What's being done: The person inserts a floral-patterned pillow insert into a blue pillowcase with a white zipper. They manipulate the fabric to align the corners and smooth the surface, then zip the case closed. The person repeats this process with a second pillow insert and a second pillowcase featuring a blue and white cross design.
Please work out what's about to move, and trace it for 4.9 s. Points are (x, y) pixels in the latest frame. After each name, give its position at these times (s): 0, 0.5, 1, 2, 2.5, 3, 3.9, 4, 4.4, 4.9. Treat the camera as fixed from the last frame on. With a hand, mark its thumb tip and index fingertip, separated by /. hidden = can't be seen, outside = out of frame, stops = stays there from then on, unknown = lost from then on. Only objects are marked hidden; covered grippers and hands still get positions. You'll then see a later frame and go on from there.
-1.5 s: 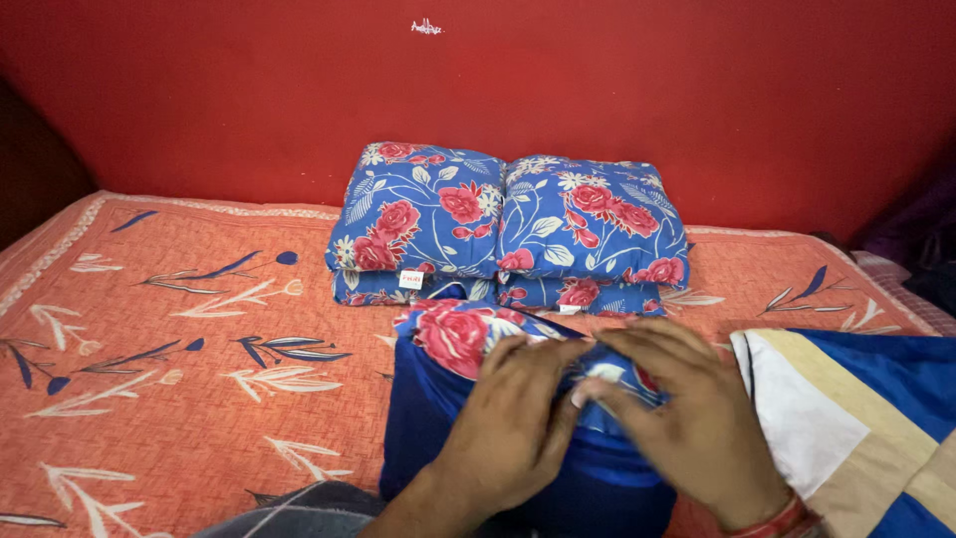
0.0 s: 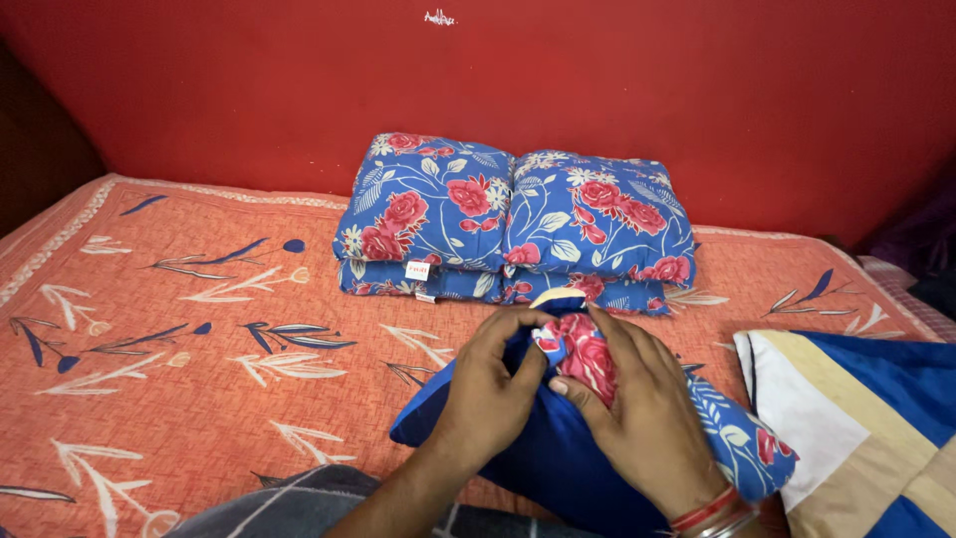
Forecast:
blue floral pillow insert: (635, 396) (634, 402) (634, 407) (635, 402) (632, 390) (611, 385) (499, 331) (485, 334) (460, 338) (459, 338)
dark blue satin pillowcase: (545, 448) (549, 449) (544, 457) (557, 449) (568, 448) (552, 467) (527, 427) (527, 434) (525, 429) (517, 428)
left hand: (545, 344)/(549, 321) (538, 363)/(547, 331) (524, 373)/(542, 327) (495, 350)/(519, 313) (490, 342)/(506, 307) (564, 386)/(506, 265) (560, 370)/(528, 271) (581, 404)/(562, 291) (557, 358)/(522, 325) (541, 353)/(518, 325)
right hand: (557, 384)/(599, 304) (596, 380)/(588, 349) (608, 392)/(591, 361) (632, 364)/(628, 355) (658, 352)/(662, 346) (588, 356)/(590, 311) (583, 359)/(607, 299) (568, 366)/(591, 301) (585, 357)/(586, 350) (551, 399)/(552, 362)

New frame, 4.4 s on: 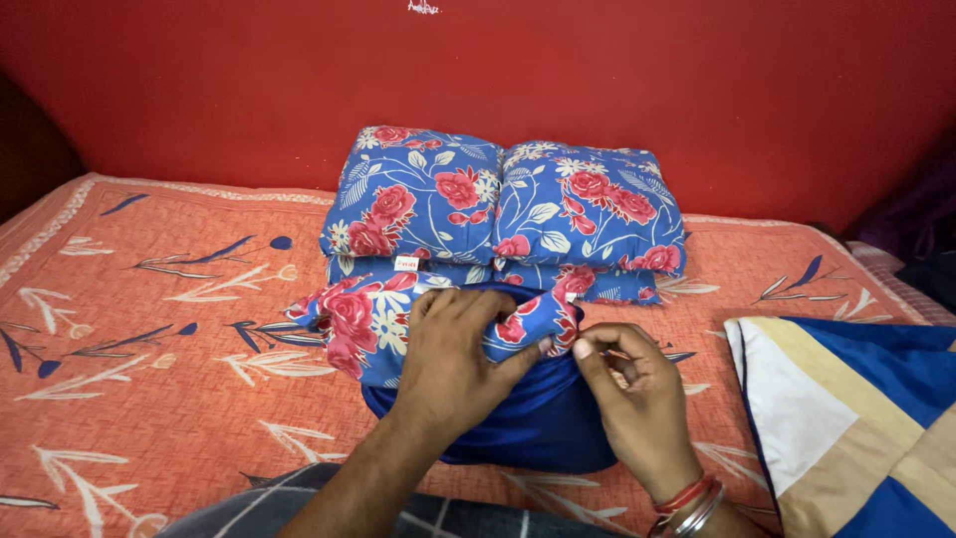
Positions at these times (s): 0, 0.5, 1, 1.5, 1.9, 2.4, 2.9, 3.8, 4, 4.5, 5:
blue floral pillow insert: (448, 332) (447, 331) (444, 338) (450, 336) (481, 343) (535, 337) (607, 373) (643, 417) (643, 417) (639, 424) (631, 429)
dark blue satin pillowcase: (515, 423) (507, 423) (504, 425) (503, 423) (512, 436) (493, 419) (529, 445) (531, 444) (532, 445) (530, 452) (521, 459)
left hand: (547, 350)/(511, 317) (531, 346)/(507, 317) (517, 334)/(491, 313) (496, 312)/(470, 297) (550, 354)/(534, 304) (402, 287)/(375, 264) (493, 333)/(483, 297) (512, 342)/(509, 315) (518, 353)/(507, 324) (514, 372)/(505, 323) (501, 382)/(500, 326)
right hand: (577, 349)/(577, 342) (542, 393)/(542, 354) (558, 374)/(567, 368) (570, 385)/(575, 385) (595, 352)/(617, 301) (658, 347)/(663, 334) (586, 347)/(631, 271) (585, 373)/(595, 320) (586, 376)/(594, 316) (579, 383)/(583, 339) (573, 397)/(568, 360)

